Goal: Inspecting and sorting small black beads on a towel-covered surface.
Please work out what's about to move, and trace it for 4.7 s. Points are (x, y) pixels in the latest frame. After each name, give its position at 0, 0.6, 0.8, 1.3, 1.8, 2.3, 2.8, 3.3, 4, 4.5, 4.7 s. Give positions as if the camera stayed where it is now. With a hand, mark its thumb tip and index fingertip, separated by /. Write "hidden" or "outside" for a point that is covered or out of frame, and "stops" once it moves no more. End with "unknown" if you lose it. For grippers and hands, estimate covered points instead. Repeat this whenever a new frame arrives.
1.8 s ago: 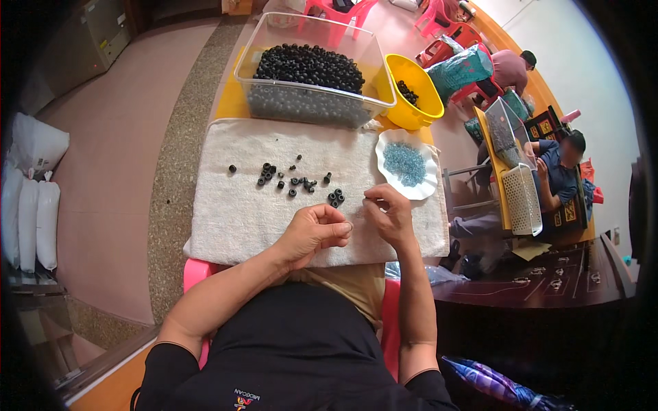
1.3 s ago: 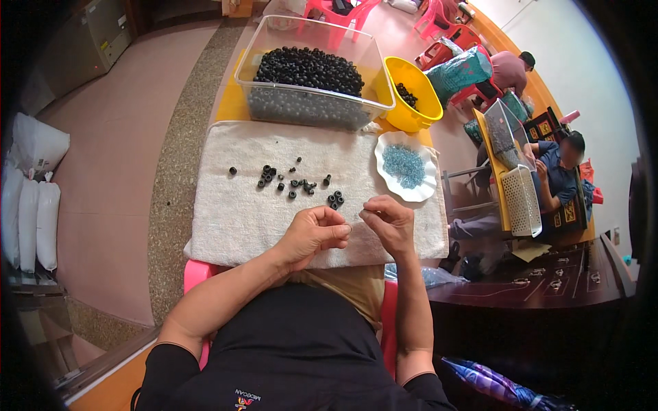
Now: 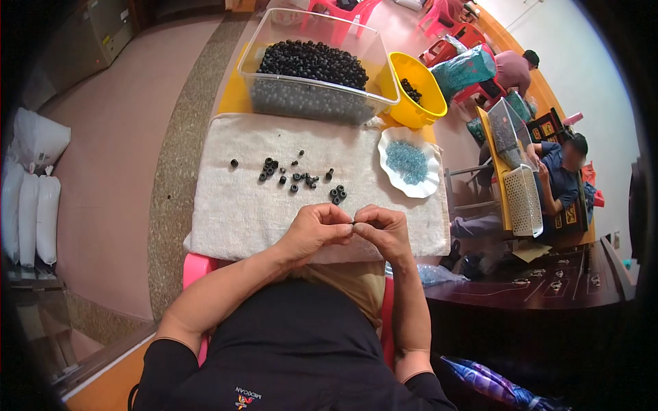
left hand: (349, 227)/(349, 222) (348, 225)/(348, 220) (347, 224)/(348, 219) (347, 222)/(347, 218) (346, 221)/(341, 216) (345, 221)/(340, 217) (347, 220)/(345, 218) (340, 209)/(343, 212) stops
right hand: (356, 229)/(357, 225) (357, 224)/(352, 216) (356, 222)/(352, 212) (354, 228)/(354, 212) (348, 228)/(353, 214) (347, 227)/(350, 212) (349, 224)/(362, 202) (348, 224)/(367, 202) (356, 217)/(362, 206) (438, 113)/(442, 102) (403, 128)/(405, 116)

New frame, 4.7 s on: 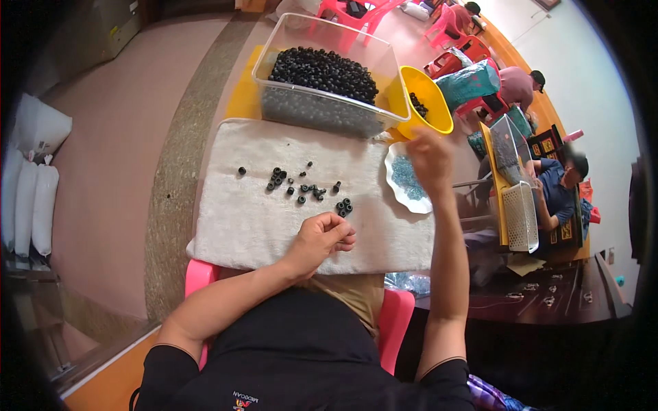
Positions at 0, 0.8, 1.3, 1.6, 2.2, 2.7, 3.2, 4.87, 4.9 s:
black ring bead: (349, 208) (355, 199) (355, 219) (355, 232) (356, 239) (354, 238) (346, 226) hidden hidden
left hand: (348, 224)/(350, 228) (346, 222)/(348, 226) (344, 219)/(348, 223) (348, 223)/(350, 225) (352, 230)/(353, 232) (351, 229)/(352, 230) (342, 216)/(346, 220) (354, 246)/(354, 241) (354, 245)/(353, 240)
right hand: (412, 145)/(415, 133) (358, 204)/(354, 192) (360, 217)/(363, 212) (351, 239)/(359, 231) (353, 244)/(364, 231) (357, 244)/(366, 233) (372, 227)/(372, 218) (359, 244)/(358, 245) (359, 244)/(358, 245)

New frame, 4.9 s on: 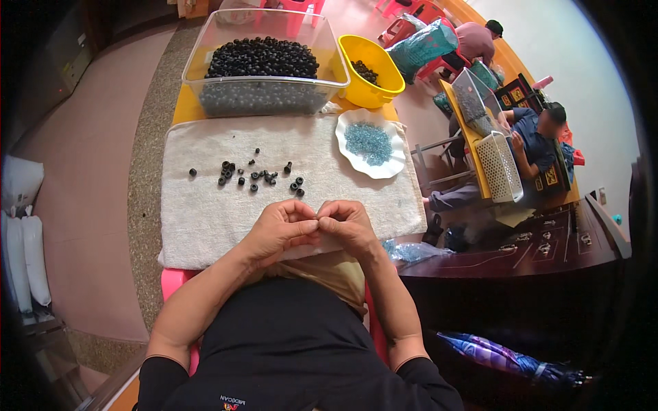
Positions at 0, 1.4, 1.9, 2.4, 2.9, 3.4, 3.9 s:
small black peg bead: (290, 164) (290, 164) (306, 163) (321, 181) (315, 196) hidden hidden
left hand: (314, 223)/(314, 218) (320, 227)/(319, 225) (320, 224)/(317, 222) (318, 220)/(315, 219) (316, 218)/(319, 209) stops
right hand: (320, 221)/(320, 222) (308, 171)/(301, 165) (304, 167)/(298, 160) (324, 184)/(321, 178) (321, 200)/(319, 194) (320, 199)/(317, 193) (318, 207)/(318, 201)

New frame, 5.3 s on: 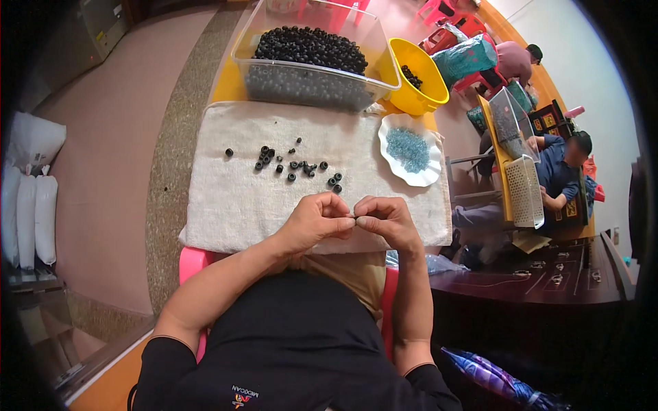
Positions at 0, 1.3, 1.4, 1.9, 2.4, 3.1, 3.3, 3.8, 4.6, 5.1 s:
small black peg bead: (355, 219) (349, 207) (349, 205) (351, 205) hidden hidden hidden hidden hidden hidden
black ring bead: (332, 182) (332, 182) (332, 182) (332, 182) (332, 182) (332, 182) (332, 182) (332, 182) (352, 180) (351, 210)
left hand: (351, 220)/(348, 214) (346, 213)/(343, 208) (346, 212)/(342, 208) (346, 211)/(342, 208) (346, 211)/(340, 207) (344, 206)/(340, 204) (346, 208)/(343, 207) (349, 216)/(348, 215) (353, 221)/(349, 221) (346, 211)/(345, 205)
right hand: (360, 224)/(357, 217) (355, 213)/(351, 206) (355, 212)/(352, 204) (357, 219)/(356, 199) (352, 217)/(355, 194) (362, 199)/(367, 187) (410, 147)/(416, 141) (420, 131)/(422, 127) (354, 189)/(355, 178) (351, 217)/(353, 205)

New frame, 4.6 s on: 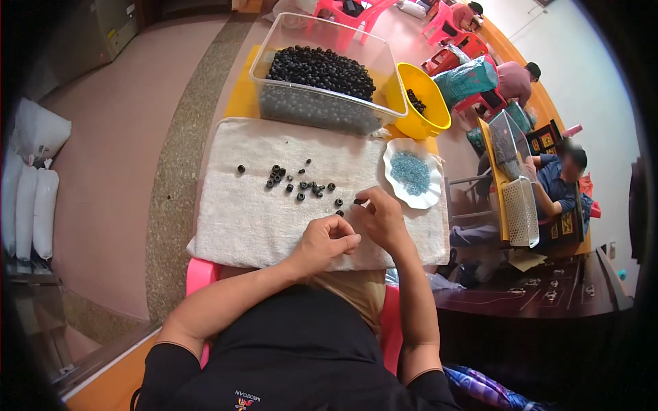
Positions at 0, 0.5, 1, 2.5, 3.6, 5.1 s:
black ring bead: (358, 201) (357, 230) (357, 234) hidden hidden hidden
left hand: (358, 240)/(353, 239) (351, 230)/(351, 225) (351, 233)/(350, 227) (352, 231)/(349, 229) (355, 236)/(355, 236) (353, 235)/(355, 238)
right hand: (358, 209)/(360, 199) (356, 236)/(359, 225) (356, 241)/(361, 224) (429, 231)/(429, 227) (361, 242)/(361, 235) (360, 241)/(358, 233)

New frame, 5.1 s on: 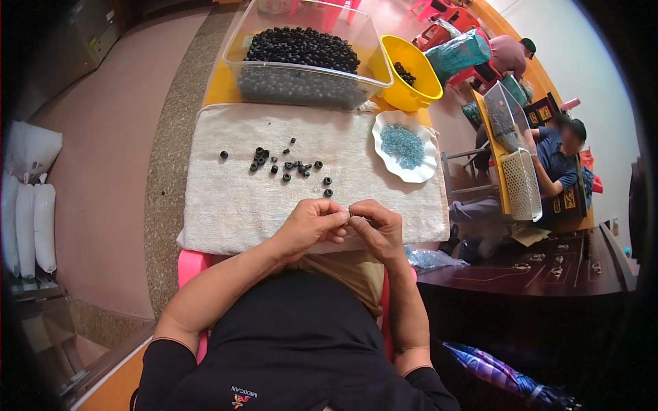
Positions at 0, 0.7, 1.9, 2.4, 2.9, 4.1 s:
left hand: (344, 214)/(347, 217) (346, 214)/(348, 216) (353, 241)/(352, 234) (348, 222)/(346, 218) (353, 230)/(353, 225) (358, 237)/(357, 233)
right hand: (352, 220)/(350, 212) (355, 217)/(354, 214) (358, 245)/(356, 240) (353, 230)/(352, 222) (381, 185)/(382, 180) (303, 142)/(298, 137)

